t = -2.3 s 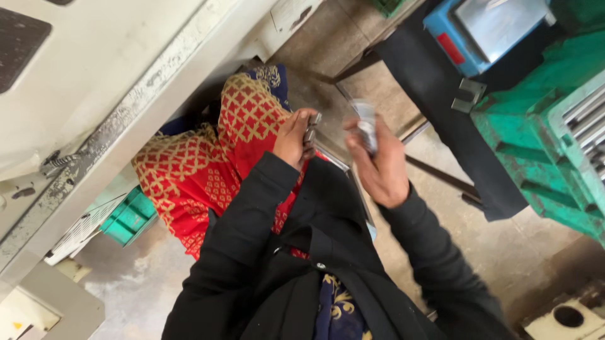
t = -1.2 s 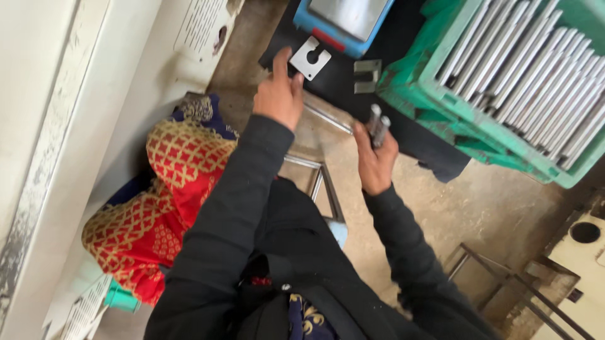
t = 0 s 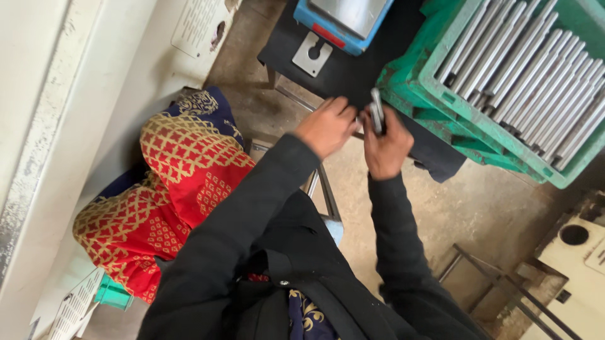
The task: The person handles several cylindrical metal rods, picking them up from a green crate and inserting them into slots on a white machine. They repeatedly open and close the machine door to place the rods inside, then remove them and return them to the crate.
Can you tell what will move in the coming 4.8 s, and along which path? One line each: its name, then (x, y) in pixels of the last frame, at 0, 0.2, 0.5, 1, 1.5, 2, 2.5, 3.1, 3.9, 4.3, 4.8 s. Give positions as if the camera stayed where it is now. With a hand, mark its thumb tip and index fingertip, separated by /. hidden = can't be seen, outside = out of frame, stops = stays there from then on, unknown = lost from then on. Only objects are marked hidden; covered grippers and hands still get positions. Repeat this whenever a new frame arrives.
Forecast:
dark U-shaped snap gauge: (360, 119) (317, 160) (261, 177) (228, 198) (214, 193) (211, 209) (198, 214) (188, 229) (115, 273) (119, 282) (144, 256)
pair of steel rods: (377, 112) (341, 148) (296, 157) (276, 178) (248, 163) (237, 182) (227, 191) (212, 205) (174, 226) (167, 241) (147, 243)
left hand: (361, 126)/(355, 114) (312, 130)/(328, 145) (260, 144)/(283, 151) (240, 159)/(264, 168) (215, 164)/(238, 166) (221, 174)/(240, 181) (208, 180)/(227, 185) (198, 190)/(216, 193) (132, 231)/(159, 218) (134, 238)/(163, 232) (149, 219)/(169, 214)
right hand: (367, 118)/(374, 109) (329, 151)/(333, 140) (300, 169)/(291, 153) (270, 184)/(276, 175) (252, 160)/(240, 146) (227, 193)/(229, 173) (220, 205)/(224, 189) (206, 211)/(205, 207) (184, 237)/(181, 226) (180, 259)/(166, 231) (164, 253)/(141, 239)

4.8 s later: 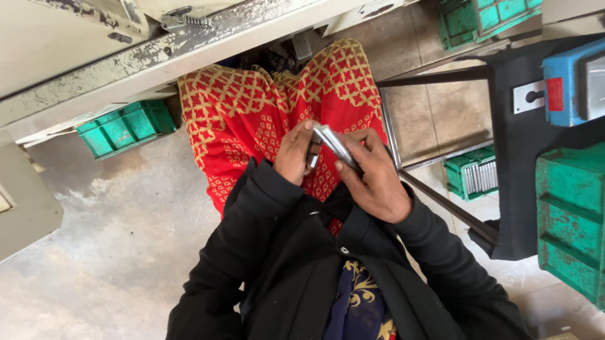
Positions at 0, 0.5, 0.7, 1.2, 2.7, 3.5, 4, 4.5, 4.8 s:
dark U-shaped snap gauge: (313, 154) (318, 160) (315, 159) (351, 156) (528, 151) stops
pair of steel rods: (338, 147) (337, 154) (335, 154) (344, 158) (324, 149) (299, 178) (304, 158) (323, 179) (324, 182)
left hand: (305, 124)/(320, 134) (314, 126)/(329, 145) (309, 128)/(325, 146) (332, 135)/(341, 148) (269, 127)/(317, 113) (248, 173)/(322, 172) (264, 159)/(308, 113) (252, 171)/(339, 128) (244, 183)/(339, 132)
right hand: (342, 165)/(341, 141) (339, 167)/(343, 154) (337, 166)/(342, 155) (331, 183)/(337, 158) (367, 173)/(359, 128) (341, 198)/(331, 174) (334, 185)/(322, 148) (345, 182)/(347, 176) (334, 177)/(331, 174)

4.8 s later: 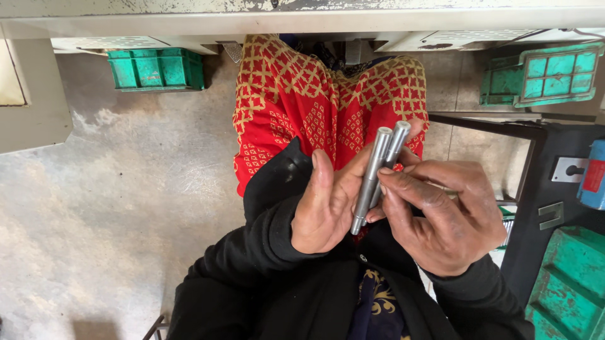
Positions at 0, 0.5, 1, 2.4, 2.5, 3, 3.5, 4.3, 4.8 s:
pair of steel rods: (378, 177) (377, 177) (386, 181) (375, 178) (370, 174) (366, 176) (370, 181) (357, 166) (362, 154)
left hand: (305, 150)/(403, 135) (317, 169)/(405, 138) (307, 163)/(409, 144) (294, 151)/(397, 130) (291, 148)/(395, 126) (278, 148)/(393, 128) (289, 156)/(402, 148) (333, 160)/(377, 134) (385, 171)/(399, 123)
right hand: (385, 176)/(392, 170) (378, 175)/(393, 170) (391, 184)/(401, 181) (407, 148)/(422, 152) (391, 165)/(406, 165) (387, 171)/(402, 165) (410, 140)/(425, 138) (407, 143)/(427, 113) (374, 171)/(372, 159)

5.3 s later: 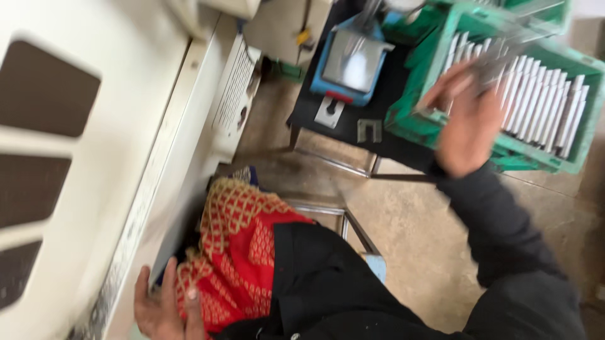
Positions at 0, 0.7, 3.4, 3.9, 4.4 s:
pair of steel rods: (493, 62) outside hidden hidden hidden
left hand: (192, 287)/(169, 268) (182, 274)/(164, 255) outside (178, 335)/(157, 309) (219, 264)/(225, 249)
right hand: (450, 93)/(442, 92) outside unknown

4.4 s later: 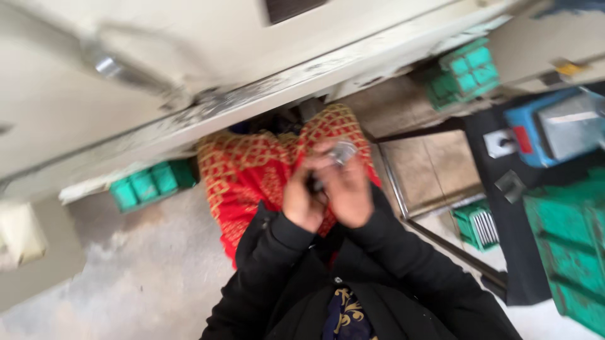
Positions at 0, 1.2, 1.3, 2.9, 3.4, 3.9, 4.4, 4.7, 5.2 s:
pair of steel rods: (333, 162) (273, 171) (269, 188) (278, 171) (275, 189) (300, 182) hidden hidden hidden
bundle of steel rods: hidden hidden hidden outside outside (316, 207) (300, 185) (318, 211) (318, 211)
left hand: (312, 159)/(323, 154) (245, 171)/(264, 151) (261, 178)/(279, 162) (278, 166)/(288, 158) (272, 174)/(280, 178) (301, 189)/(316, 187) (314, 188)/(305, 171) (316, 207)/(316, 181) (311, 205)/(309, 187)
right hand: (338, 164)/(335, 154) (257, 193)/(241, 174) (261, 194)/(250, 171) outside outside (313, 200)/(317, 171) (323, 169)/(299, 167) (305, 191)/(277, 184) (322, 165)/(303, 169)

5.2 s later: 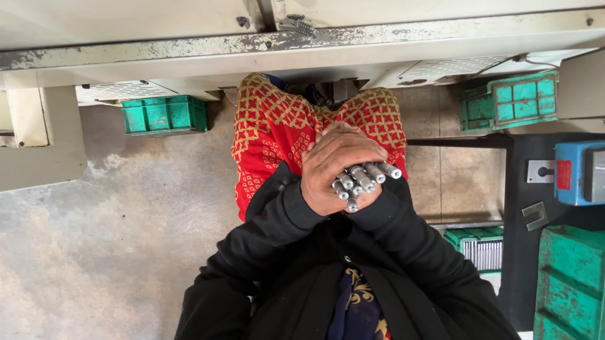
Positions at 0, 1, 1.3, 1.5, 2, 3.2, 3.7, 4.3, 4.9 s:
bundle of steel rods: (362, 180) (362, 183) (370, 182) (372, 181) (355, 168) (324, 137) (365, 153) (367, 170) (331, 163)
left hand: (363, 171)/(368, 151) (366, 173)/(368, 149) (371, 160)/(373, 136) (371, 146)/(372, 125) (366, 164)/(361, 139) (319, 148)/(316, 129) (329, 159)/(331, 131) (337, 165)/(341, 143) (313, 155)/(319, 143)
right hand: (373, 138)/(356, 136) (371, 126)/(353, 136) (365, 126)/(335, 135) (374, 119)/(352, 127) (360, 126)/(322, 131) (332, 142)/(329, 122) (354, 160)/(356, 129) (354, 171)/(362, 137) (331, 149)/(316, 146)

